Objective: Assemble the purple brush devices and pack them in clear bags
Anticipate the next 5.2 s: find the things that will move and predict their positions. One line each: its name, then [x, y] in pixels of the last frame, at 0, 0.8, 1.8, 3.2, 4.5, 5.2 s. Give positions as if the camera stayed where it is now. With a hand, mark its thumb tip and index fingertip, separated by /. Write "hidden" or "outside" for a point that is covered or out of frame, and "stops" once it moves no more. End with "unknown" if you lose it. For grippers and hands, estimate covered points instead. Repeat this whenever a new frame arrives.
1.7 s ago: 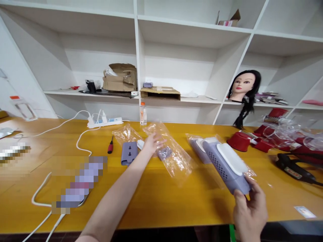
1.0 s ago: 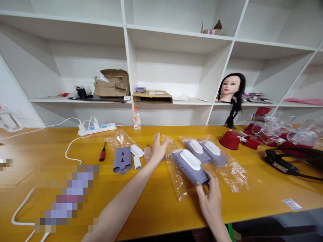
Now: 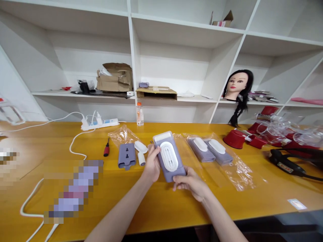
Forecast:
purple brush device body: [170, 159] [165, 158] [146, 151] [154, 169] [160, 187] [154, 166]
white oval brush head: [169, 156] [171, 151] [169, 145] [178, 156] stops
white lint roller: [163, 137] [165, 134] [138, 134] [159, 143] [178, 160] hidden
translucent roller cap: [162, 136] [163, 133] [136, 133] [188, 152] hidden [193, 162]
left hand: [159, 145]/[160, 142] [162, 147]/[165, 142] [139, 142]/[144, 141] [158, 160]/[161, 154] [167, 179]/[170, 170] [155, 153]/[158, 153]
right hand: [173, 178]/[174, 172] [175, 151]/[179, 139] [172, 138]/[170, 140] [191, 148]/[191, 149] [176, 148]/[176, 153] [171, 154]/[175, 154]

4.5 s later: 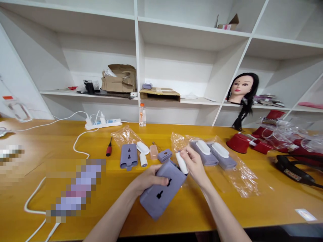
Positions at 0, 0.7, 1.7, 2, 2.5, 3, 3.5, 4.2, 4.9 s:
purple brush device body: [163, 190] [156, 168] [153, 161] [153, 161] [155, 156] [149, 157] [154, 165] [151, 159] [152, 160]
left hand: [170, 182]/[173, 173] [158, 155]/[160, 155] [151, 151]/[153, 148] [151, 153]/[149, 149] [156, 154]/[151, 147] [145, 158]/[155, 145] [149, 168]/[161, 153] [150, 158]/[157, 151] [148, 155]/[158, 149]
right hand: [180, 150]/[180, 156] [174, 156]/[177, 157] [155, 179]/[156, 174] [155, 180]/[156, 171] [160, 172]/[163, 164] [160, 171]/[161, 164] [155, 186]/[155, 178] [152, 188]/[164, 157] [153, 184]/[163, 160]

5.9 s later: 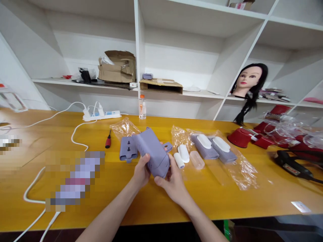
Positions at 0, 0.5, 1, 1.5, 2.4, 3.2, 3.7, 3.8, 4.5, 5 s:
purple brush device body: [152, 153] [158, 150] [164, 152] [165, 153] [166, 158] [165, 154] [157, 154] stops
white oval brush head: [184, 153] [184, 153] [184, 153] [184, 153] [184, 153] [184, 153] [182, 153] [181, 150] [165, 150] [163, 152]
white lint roller: [179, 160] [178, 159] [189, 143] [177, 141] [175, 151] [172, 146] [154, 130] [154, 130] [156, 131] [157, 131]
left hand: [150, 153]/[158, 145] [165, 156]/[152, 141] [162, 163]/[156, 139] [162, 165]/[161, 141] [170, 171]/[163, 144] [169, 168]/[161, 141] [150, 145]/[156, 141] [154, 146]/[158, 146] [151, 148]/[159, 144] [150, 147]/[161, 146]
right hand: [156, 175]/[164, 151] [179, 163]/[181, 160] [192, 147]/[191, 133] [181, 142]/[175, 132] [177, 154]/[172, 142] [175, 144]/[168, 137] [183, 147]/[187, 147] [181, 151]/[184, 148] [159, 153]/[167, 136] [163, 153]/[165, 140]

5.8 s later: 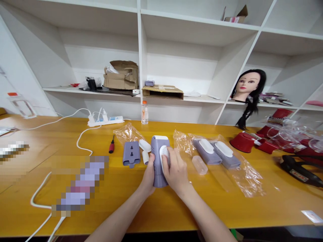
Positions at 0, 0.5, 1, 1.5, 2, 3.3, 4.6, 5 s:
purple brush device body: [160, 161] [159, 160] [155, 157] [157, 159] [154, 157] [154, 156] [164, 165] [166, 179]
white oval brush head: [164, 157] [164, 155] [160, 153] [162, 153] [161, 152] [160, 150] [167, 161] [168, 179]
white lint roller: [161, 138] [159, 136] [154, 136] [155, 137] [153, 134] [150, 134] [162, 141] [173, 152]
translucent roller cap: [199, 165] [199, 165] [199, 165] [199, 165] [199, 165] [199, 165] [196, 159] [175, 150]
left hand: [153, 153]/[163, 152] [153, 152]/[162, 150] [149, 150]/[158, 147] [150, 151]/[159, 149] [148, 151]/[155, 147] [146, 149]/[153, 147] [156, 152]/[163, 150] [164, 160]/[175, 164]
right hand: [165, 155]/[165, 148] [165, 151]/[165, 145] [161, 154]/[162, 142] [163, 152]/[164, 143] [162, 153]/[166, 141] [160, 148]/[162, 141] [200, 162]/[200, 158] [178, 153]/[169, 144]

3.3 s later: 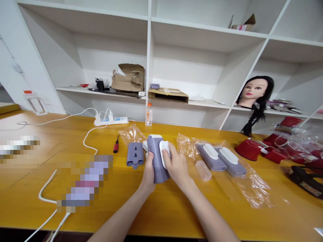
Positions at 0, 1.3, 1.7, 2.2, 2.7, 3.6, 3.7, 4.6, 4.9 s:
purple brush device body: [158, 159] [168, 169] [170, 183] [170, 178] [177, 183] [179, 197] [180, 197] [183, 185] [182, 184]
white oval brush head: [165, 153] [171, 165] [172, 183] [172, 174] [179, 177] [185, 191] [186, 190] [184, 176] [183, 174]
white lint roller: [155, 136] [167, 145] [178, 156] [177, 153] [188, 157] [196, 174] [196, 173] [192, 158] hidden
translucent roller cap: [203, 171] [200, 165] [181, 154] [179, 151] [190, 156] [198, 173] [198, 172] [194, 157] hidden
clear plastic bag: [188, 152] [188, 152] [188, 152] [188, 152] [188, 152] [195, 155] [196, 155] [201, 151] [199, 151]
left hand: [151, 152]/[158, 149] [161, 155]/[167, 153] [169, 163]/[179, 168] [167, 158]/[175, 161] [174, 169]/[181, 165] [181, 182]/[186, 177] [181, 181]/[185, 179] [178, 168]/[182, 171] [178, 166]/[179, 163]
right hand: [165, 151]/[166, 144] [204, 167]/[204, 163] [183, 157]/[174, 147] [187, 154]/[181, 143] [200, 171]/[199, 175] [205, 166]/[202, 169] [205, 167]/[203, 169] [213, 173]/[216, 161] [190, 159]/[188, 158]

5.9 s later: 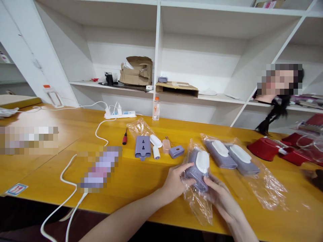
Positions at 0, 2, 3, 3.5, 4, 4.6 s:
purple brush device body: [198, 169] [206, 160] stops
white oval brush head: [202, 161] [206, 152] stops
clear plastic bag: [198, 181] [210, 170] stops
purple brush housing shell: [143, 147] [146, 137] [151, 138] [156, 141] [158, 144] [160, 145]
small purple end cap: [177, 151] [173, 151] [173, 161] [170, 159] [173, 160] [177, 162]
left hand: [195, 181]/[196, 164] [147, 133]/[141, 129] [148, 134]/[154, 132] [155, 139]/[165, 138] [157, 144]/[166, 139] [161, 148]/[170, 142]
right hand: [203, 175]/[200, 169] [171, 154]/[178, 147] [170, 165]/[176, 147] [165, 166]/[176, 144] [168, 166]/[179, 145] [173, 165]/[182, 148]

